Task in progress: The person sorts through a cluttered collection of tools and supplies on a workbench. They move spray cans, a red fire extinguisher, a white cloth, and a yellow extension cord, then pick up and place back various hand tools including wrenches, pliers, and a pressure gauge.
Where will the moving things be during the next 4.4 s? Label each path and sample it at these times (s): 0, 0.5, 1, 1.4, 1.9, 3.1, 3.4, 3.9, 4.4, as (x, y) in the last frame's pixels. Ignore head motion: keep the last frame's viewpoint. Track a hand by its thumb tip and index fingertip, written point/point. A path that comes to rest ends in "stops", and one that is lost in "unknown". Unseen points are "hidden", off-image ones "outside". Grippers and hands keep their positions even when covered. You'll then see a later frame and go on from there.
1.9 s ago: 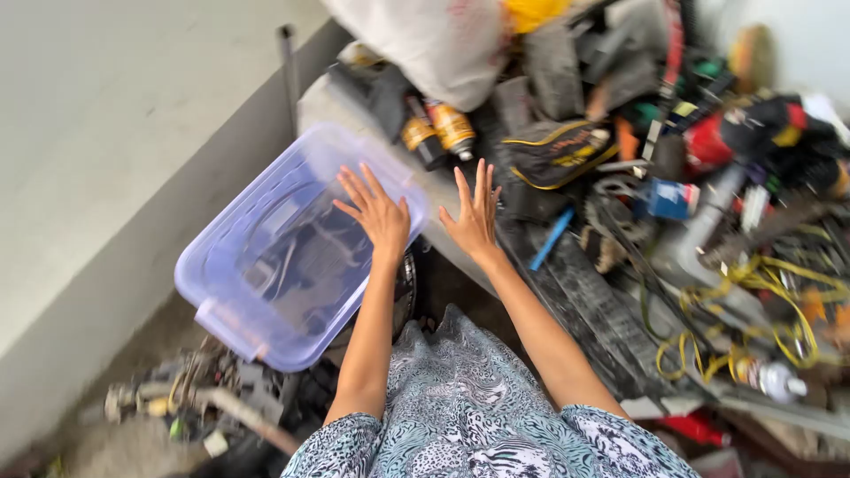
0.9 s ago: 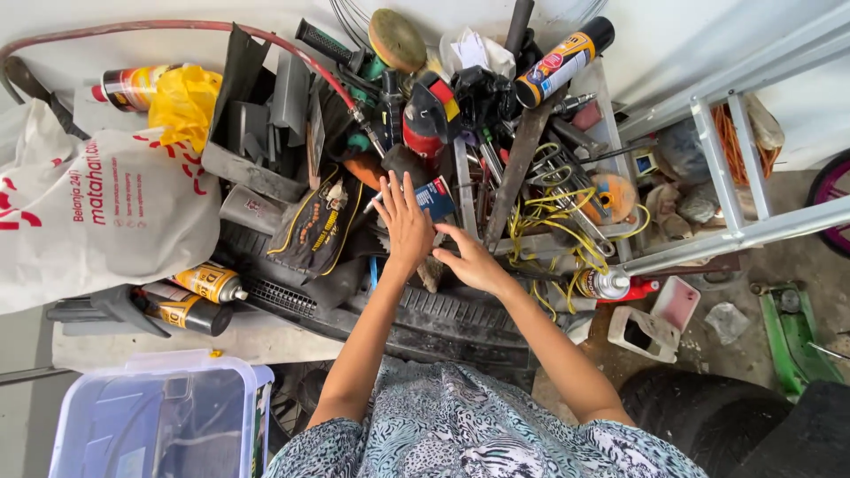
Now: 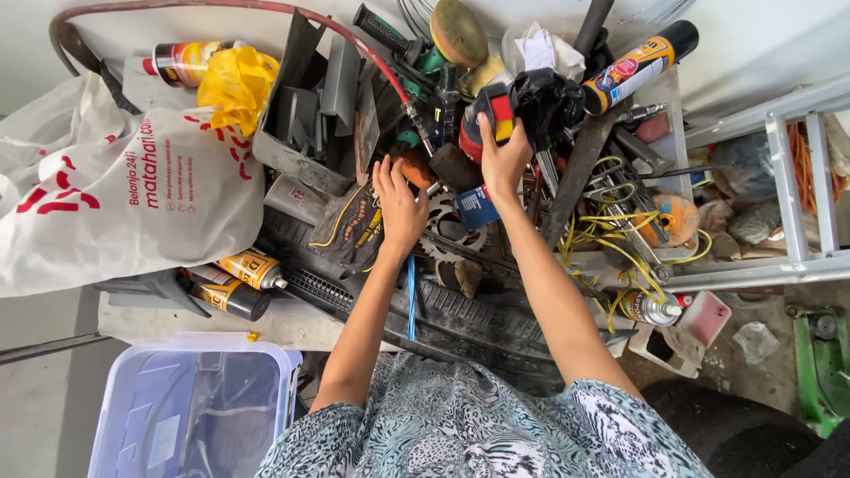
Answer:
small blue box: (477, 207) (462, 203) (425, 233) (446, 231) (437, 238) stops
orange spray can with black cap: (637, 68) (637, 68) (637, 68) (637, 68) (648, 66) (289, 209) (277, 204) (236, 238) (237, 262)
left hand: (424, 189)/(402, 160) (427, 210)/(432, 185) (425, 216)/(424, 204) (443, 225)/(438, 205) (569, 163)/(576, 131) (338, 233)/(282, 232) (317, 231)/(270, 231) (284, 176)/(220, 180) (290, 162)/(231, 145)
right hand: (480, 114)/(499, 126) (447, 224)/(480, 182) (430, 263)/(436, 213) (494, 212)/(500, 201) (646, 75)/(662, 89) (309, 258)/(319, 218) (316, 264)/(319, 243) (332, 230)/(329, 219) (458, 127)/(507, 105)

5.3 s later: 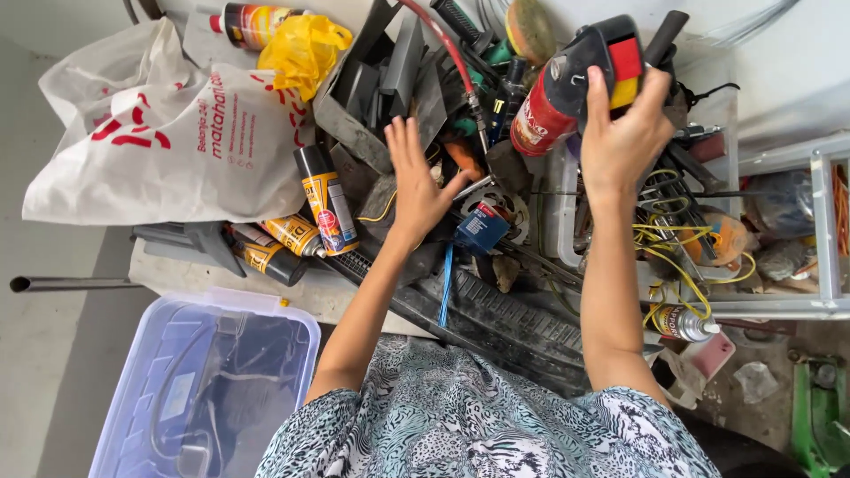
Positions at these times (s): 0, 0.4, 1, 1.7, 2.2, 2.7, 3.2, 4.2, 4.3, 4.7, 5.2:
red fire extinguisher: (568, 90) (422, 144) (323, 133) (292, 138) (277, 135) (281, 123) (309, 113) stops
rusty hand saw: (617, 169) (617, 169) (617, 169) (617, 169) (617, 169) (617, 169) (637, 163) outside (837, 126) stops
crumpled black plastic bag: (598, 95) (598, 95) (598, 95) (598, 95) (598, 95) (598, 95) (598, 95) (623, 87) (626, 88) (573, 90) (611, 104)
left hand: (473, 171)/(409, 119) (430, 203)/(364, 155) (333, 167)/(273, 131) (304, 151)/(263, 150) (289, 130)/(239, 144) (322, 125)/(266, 131) (573, 139)/(560, 104) (633, 103)/(628, 91) (630, 97)/(626, 92) (572, 93)/(549, 94) (595, 123)/(607, 69)
right hand: (596, 68)/(622, 80) (415, 150)/(440, 135) (250, 89)/(284, 81) (315, 203)/(312, 158) (322, 205)/(324, 175) (537, 181)/(542, 176) (623, 174)/(637, 177) (734, 155)/(748, 122) (694, 181)/(700, 127) (724, 193)/(742, 143) (753, 116)/(777, 121)

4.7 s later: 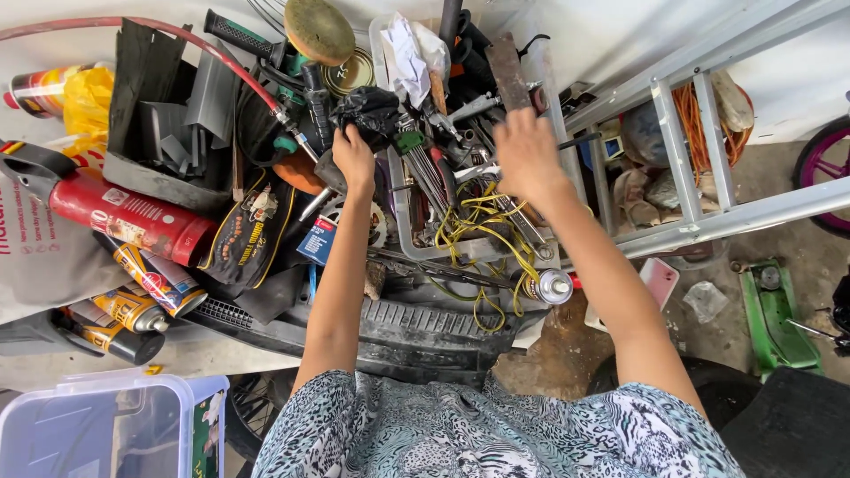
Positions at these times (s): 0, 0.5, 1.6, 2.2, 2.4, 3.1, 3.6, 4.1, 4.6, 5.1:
crumpled black plastic bag: (371, 113) (389, 124) (365, 131) hidden hidden hidden hidden hidden hidden hidden
crumpled white cloth: (405, 58) (405, 58) (427, 29) (428, 114) (406, 133) (413, 199) (380, 189) (396, 206) (407, 167) (382, 169)
small translucent plastic bag: (434, 56) (434, 56) (457, 38) (451, 110) (450, 141) (417, 146) (442, 153) (399, 156) (377, 118) (366, 177)
spray can with silver top: (549, 285) (549, 285) (549, 285) (549, 285) (549, 285) (549, 285) (549, 285) (549, 285) (549, 285) (533, 246)
left hand: (350, 123)/(339, 126) (368, 151)/(346, 101) (340, 135)/(336, 123) (434, 126)/(380, 80) (409, 142)/(386, 120) (411, 197)/(403, 178) (376, 189)/(369, 180) (392, 199)/(389, 184) (395, 168)/(363, 132) (384, 186)/(333, 155)
right hand: (509, 187)/(504, 135) (511, 103)/(541, 100) (431, 33)/(450, 23) (430, 137)/(444, 102) (449, 132)/(451, 128) (425, 177)/(434, 163) (458, 166)/(463, 152) (417, 198)/(419, 179) (435, 200)/(436, 186) (529, 256)/(562, 220)

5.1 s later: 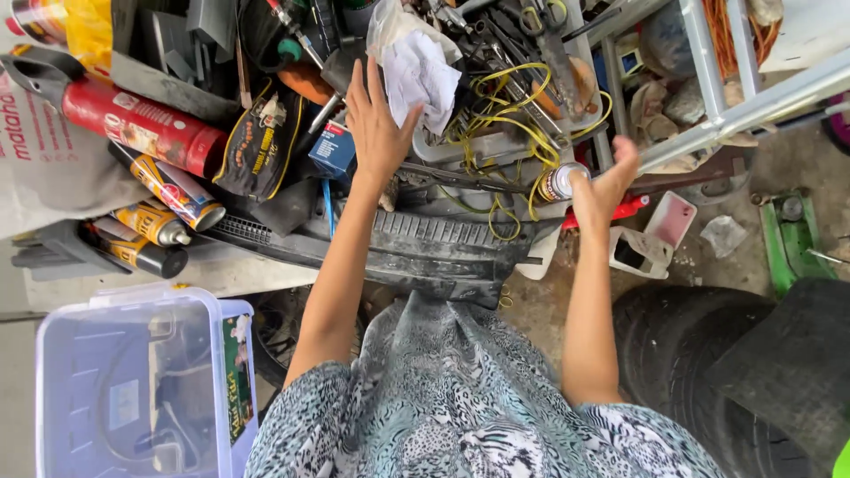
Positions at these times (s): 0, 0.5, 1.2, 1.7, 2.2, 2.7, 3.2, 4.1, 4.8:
crumpled white cloth: (421, 80) (414, 81) (414, 81) (340, 165) (359, 144) stops
spray can with silver top: (563, 182) (506, 190) (160, 89) (193, 88) (208, 65) stops
left hand: (423, 100)/(370, 59) (419, 214)/(384, 160) (210, 101)/(158, 108) (231, 105)/(168, 90) (338, 267)/(298, 272) (393, 268)/(379, 271) (399, 274)/(381, 277) (543, 202)/(507, 181) (508, 177)/(476, 174)
right hand: (575, 178)/(615, 139) (494, 195)/(528, 153) (261, 212)/(264, 175) (332, 194)/(336, 183) (409, 233)/(418, 218) (423, 229)/(432, 224) (430, 227)/(435, 222) (578, 193)/(576, 180) (543, 130)/(542, 120)

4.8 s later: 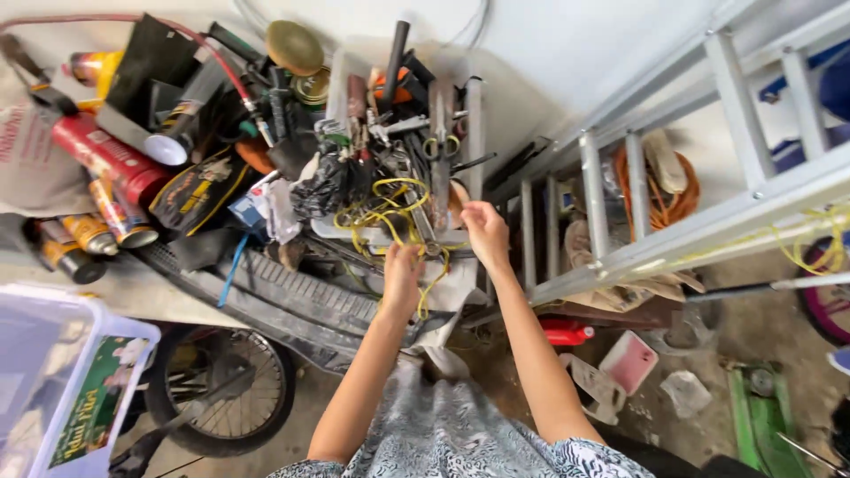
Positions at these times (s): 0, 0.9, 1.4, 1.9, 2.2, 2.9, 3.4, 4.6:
rusty hand saw: (441, 153) (441, 153) (441, 153) (441, 153) (424, 129) (309, 86) (305, 125) (285, 105)
crumpled black plastic bag: (325, 189) (325, 189) (325, 189) (325, 189) (325, 189) (346, 139) (336, 154) (248, 123)
large scissors: (441, 133) (435, 115) (373, 91) (287, 122) hidden hidden hidden hidden
left hand: (421, 246)/(403, 240) (457, 154)/(432, 125) (393, 120)/(374, 108) (307, 159)/(275, 134) (327, 158)/(300, 145) (339, 166)/(342, 178) (319, 193)/(305, 186) (327, 145)/(309, 119)
right hand: (463, 212)/(466, 204) (439, 220)/(453, 195) (458, 117)/(460, 107) (432, 124)/(445, 98) (440, 135)/(463, 110) (358, 150)/(377, 113) (375, 169)/(367, 159) (471, 147)/(485, 149)

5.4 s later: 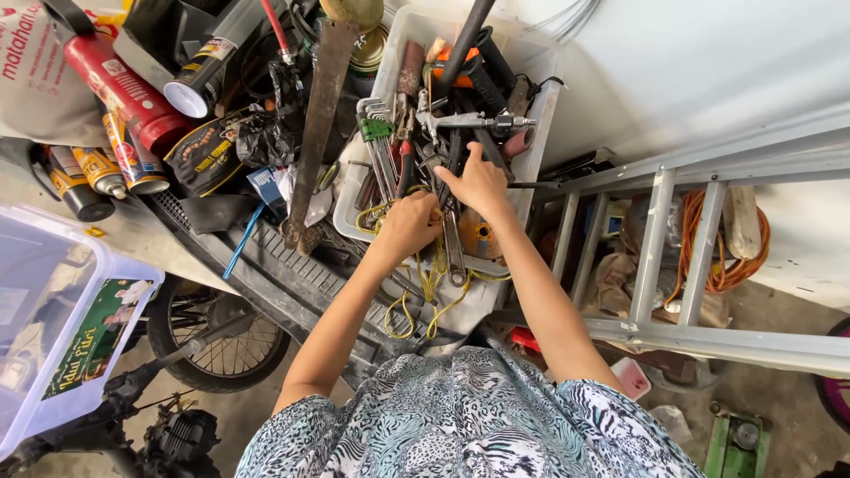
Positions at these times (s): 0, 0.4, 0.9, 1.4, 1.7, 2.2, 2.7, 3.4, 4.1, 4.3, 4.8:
tangled yellow cord: (418, 259) (422, 250) (433, 245) stops
long black plastic strip: (490, 149) (489, 141) (532, 110) (515, 135) (538, 96) stops
silver air spray gun: (471, 122) (471, 122) (471, 122) (471, 122) (461, 118) (465, 74) (511, 117) (511, 97) stops
hex key set in green holder: (376, 130) (376, 130) (394, 124) (383, 134) (384, 133) (382, 137) (372, 135) (356, 144) (377, 122) (406, 73) (413, 60)
red-handled pliers: (404, 149) (404, 149) (404, 149) (404, 149) (404, 149) (404, 149) (404, 149) (406, 149) (428, 98) (436, 91) (436, 91)
left hand: (439, 230)/(432, 217) (408, 217)/(399, 221) (425, 149)/(385, 126) (400, 172)/(374, 153) (400, 172)/(374, 151) (403, 169)/(375, 153) (389, 167)/(369, 150) (382, 173)/(352, 151) (400, 148)/(376, 126) (422, 101)/(400, 78) (420, 93)/(399, 76)
right hand: (441, 165)/(473, 148) (491, 170)/(501, 158) (530, 187)/(549, 143) (501, 158)/(525, 141) (474, 136)/(464, 121) (480, 105)/(479, 106) (508, 122)/(485, 129) (407, 164)/(431, 144) (433, 98)/(445, 109) (458, 95)/(456, 97) (455, 81)/(466, 84)

